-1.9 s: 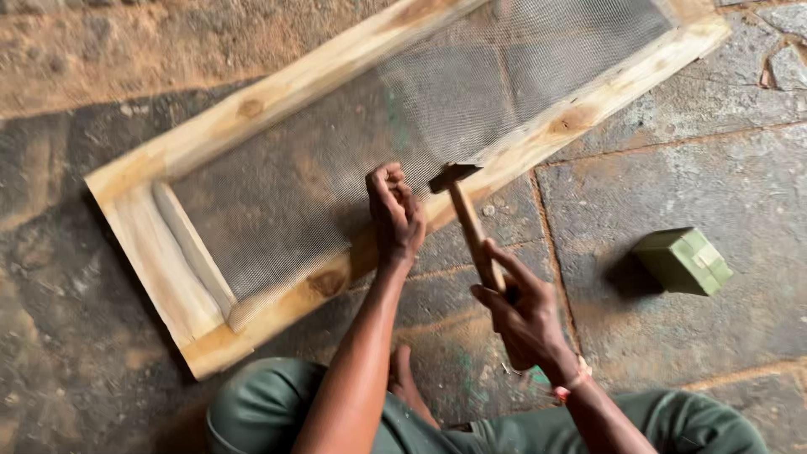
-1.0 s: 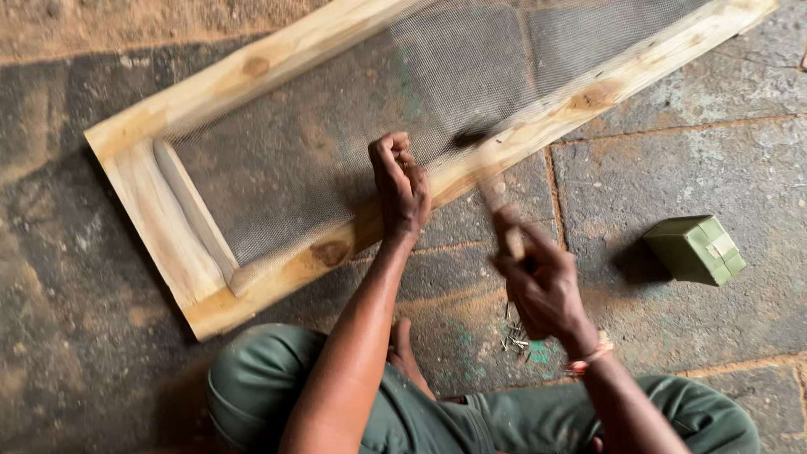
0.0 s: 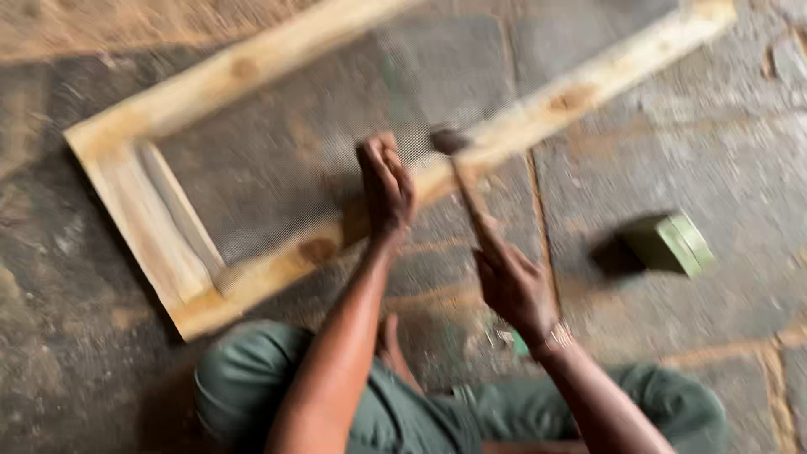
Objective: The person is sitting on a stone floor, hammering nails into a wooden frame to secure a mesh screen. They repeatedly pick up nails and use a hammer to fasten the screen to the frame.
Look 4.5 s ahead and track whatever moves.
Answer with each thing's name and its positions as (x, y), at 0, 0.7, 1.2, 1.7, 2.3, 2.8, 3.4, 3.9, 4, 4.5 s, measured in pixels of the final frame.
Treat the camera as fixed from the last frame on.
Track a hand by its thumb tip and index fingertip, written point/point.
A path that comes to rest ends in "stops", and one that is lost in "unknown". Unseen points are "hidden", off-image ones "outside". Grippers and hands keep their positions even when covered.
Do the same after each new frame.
wooden-handled hammer: (477, 212) (586, 286) (571, 286) (566, 285) (559, 282) (557, 282) (562, 283) stops
small metal nail: hidden hidden hidden hidden (488, 309) (539, 362) (521, 340) (536, 348) (537, 352) (538, 360)
left hand: (395, 163)/(388, 140) (475, 283)/(484, 284) (451, 295)/(451, 302) (467, 300)/(462, 299) (485, 310)/(483, 305) (531, 365)/(538, 354) (510, 343)/(518, 333) (526, 354)/(527, 343) (528, 357)/(529, 344) (528, 362)/(530, 343)
right hand: (478, 255)/(480, 213) (579, 296)/(588, 270) (561, 290)/(574, 267) (553, 289)/(567, 268) (544, 290)/(562, 269) (542, 290)/(558, 270) (546, 292)/(564, 272) stops

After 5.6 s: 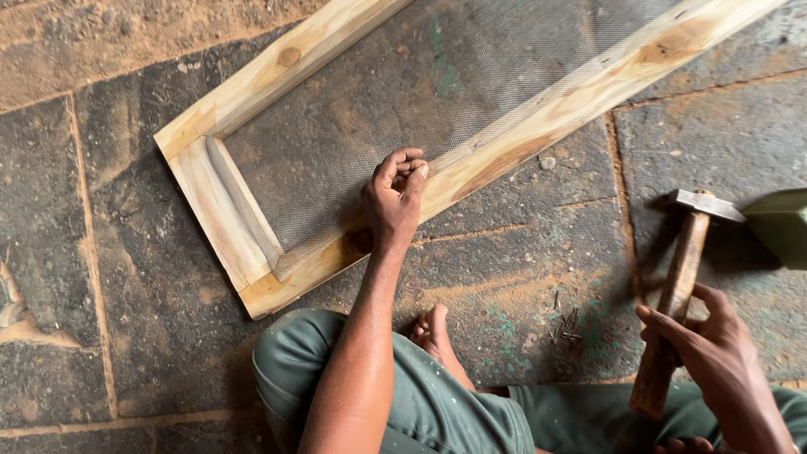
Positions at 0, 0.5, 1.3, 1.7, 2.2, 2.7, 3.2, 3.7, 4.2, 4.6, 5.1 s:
wooden-handled hammer: (677, 293) (680, 293) (680, 292) (681, 292) (707, 293) (551, 249) (482, 225) (490, 210) (476, 213) (484, 210) (508, 220)
left hand: (423, 169)/(418, 153) (420, 176)/(417, 164) (417, 176)/(414, 173) (418, 174)/(414, 172) (423, 173)/(420, 174) (427, 170)/(424, 172) (429, 171)/(422, 168) (419, 173)/(406, 156) (411, 178)/(397, 158) (410, 174)/(399, 158) (405, 175)/(394, 158)
right hand: (646, 313)/(680, 291) (651, 318)/(687, 293) (650, 317)/(686, 292) (650, 318)/(686, 293) (679, 308)/(703, 279) (543, 308)/(570, 247) (485, 267)/(488, 217) (495, 264)/(504, 212) (481, 256)/(485, 207) (479, 262)/(479, 215) (495, 262)/(505, 209)

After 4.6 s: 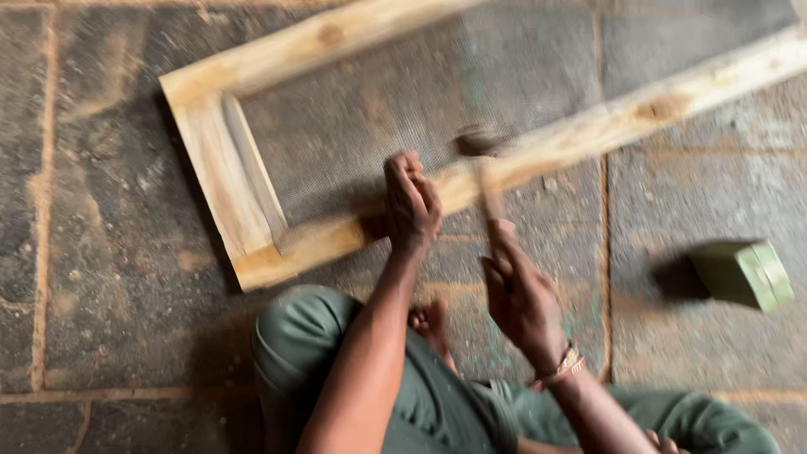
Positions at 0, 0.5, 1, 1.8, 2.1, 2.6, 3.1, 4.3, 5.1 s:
wooden-handled hammer: (496, 217) (507, 230) (495, 221) (551, 270) (631, 321) (623, 327) (621, 325) (610, 360) (501, 310)
left hand: (417, 174)/(411, 156) (416, 174)/(410, 155) (411, 175)/(408, 155) (414, 169)/(412, 147) (510, 261)/(511, 258) (502, 299)/(517, 294) (501, 291)/(509, 288) (437, 263)/(438, 249) (374, 182)/(373, 173)
right hand: (482, 264)/(492, 220) (490, 267)/(506, 221) (484, 266)/(496, 221) (538, 306)/(562, 258) (615, 319)/(638, 293) (614, 320)/(629, 299) (612, 316)/(627, 298) (573, 402)/(588, 340) (485, 334)/(487, 315)

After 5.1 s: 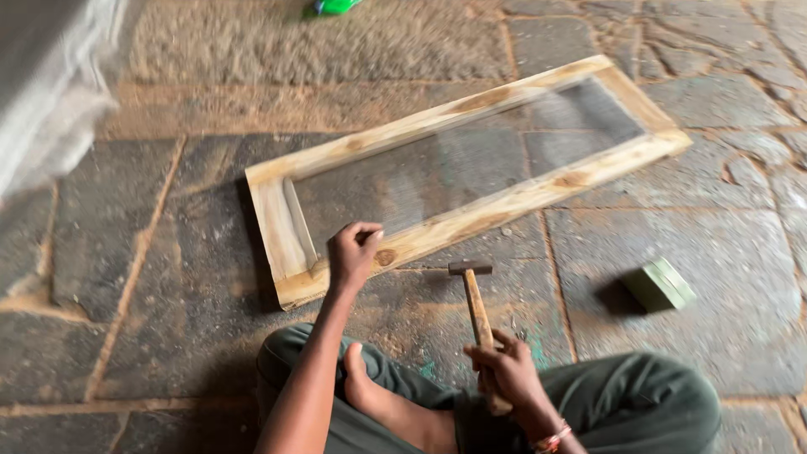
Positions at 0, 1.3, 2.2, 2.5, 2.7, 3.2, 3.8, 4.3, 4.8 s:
wooden-handled hammer: (482, 330) (481, 349) (482, 353) (481, 353) (481, 354) (482, 354) (486, 344) (433, 286) (422, 278)
small metal nail: (382, 232) (388, 249) (386, 250) (386, 250) (385, 249) (386, 249) (389, 252) (387, 250) hidden
left hand: (380, 233)/(379, 228) (385, 253)/(385, 251) (381, 254)/(381, 253) (381, 253)/(381, 251) (379, 252)/(380, 250) (381, 253)/(381, 253) (385, 254)/(384, 257) (382, 251)/(377, 240) (384, 253)/(375, 238)
right hand: (470, 349)/(473, 341) (460, 363)/(472, 354) (461, 365)/(474, 364) (461, 364)/(474, 364) (461, 365)/(474, 366) (461, 364)/(474, 362) (468, 361)/(481, 346) (439, 323)/(445, 282) (429, 309)/(429, 273)

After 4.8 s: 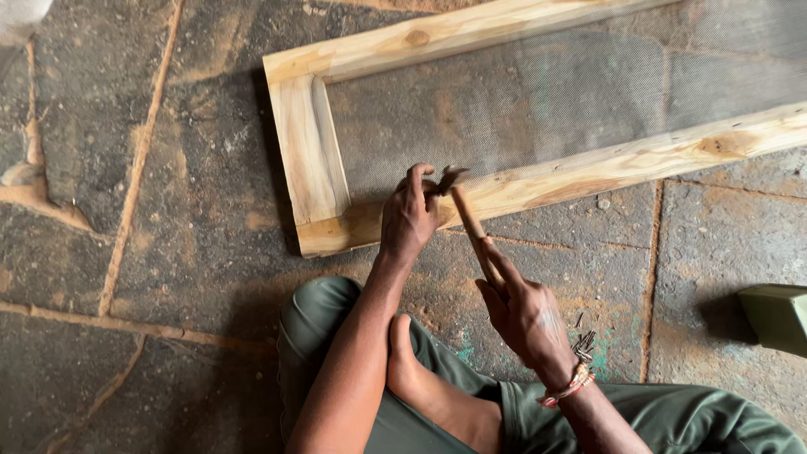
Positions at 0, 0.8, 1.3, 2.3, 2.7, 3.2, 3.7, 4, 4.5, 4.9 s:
wooden-handled hammer: (482, 246) (489, 255) (486, 255) (478, 246) (473, 245) (480, 259) (462, 246) (463, 241) (493, 305) (510, 355)
wooden frame with mesh screen: (557, 107) (557, 107) (557, 107) (557, 107) (557, 107) (557, 107) (557, 107) (557, 107) (557, 107) (536, 99)
left hand: (433, 190)/(427, 171) (420, 252)/(396, 197) (423, 238)/(370, 198) (405, 231)/(371, 193) (410, 232)/(371, 195) (405, 226)/(370, 191) (409, 228)/(370, 192) (413, 227)/(372, 190) (403, 216)/(361, 180) (324, 176)/(279, 177)
right hand: (482, 285)/(492, 241) (484, 295)/(499, 251) (485, 295)/(501, 252) (481, 283)/(493, 242) (479, 280)/(492, 240) (488, 278)/(499, 237) (476, 280)/(477, 241) (474, 277)/(480, 236) (493, 327)/(502, 284) (553, 336)/(547, 314)

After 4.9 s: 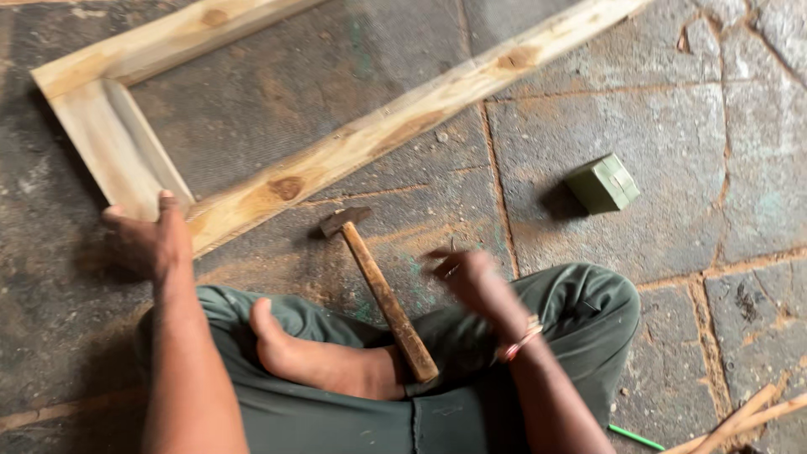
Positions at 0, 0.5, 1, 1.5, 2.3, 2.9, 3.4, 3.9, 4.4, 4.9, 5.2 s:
wooden frame with mesh screen: (353, 57) (364, 76) (357, 82) (358, 69) (362, 60) (362, 61) (357, 57) (362, 48) stops
small metal nail: hidden hidden hidden hidden hidden hidden (467, 229) (426, 254) (397, 246) (383, 238) (387, 246)
left hand: (170, 191)/(116, 207) (206, 195)/(166, 189) (211, 190)/(169, 189) (216, 187)/(175, 188) (218, 184)/(180, 186) (219, 183)/(182, 186) (215, 181)/(175, 182) (374, 237)/(376, 225) (394, 253)/(401, 236) (375, 244)/(379, 235) (383, 252)/(382, 235)
right hand: (440, 268)/(431, 252) (473, 259)/(473, 250) (471, 259)/(471, 251) (477, 258)/(477, 251) (476, 254)/(478, 245) (472, 250)/(473, 237) (478, 228)/(473, 225) (440, 259)/(433, 252) (425, 267)/(423, 234) (412, 271)/(411, 242) (410, 272)/(409, 243)

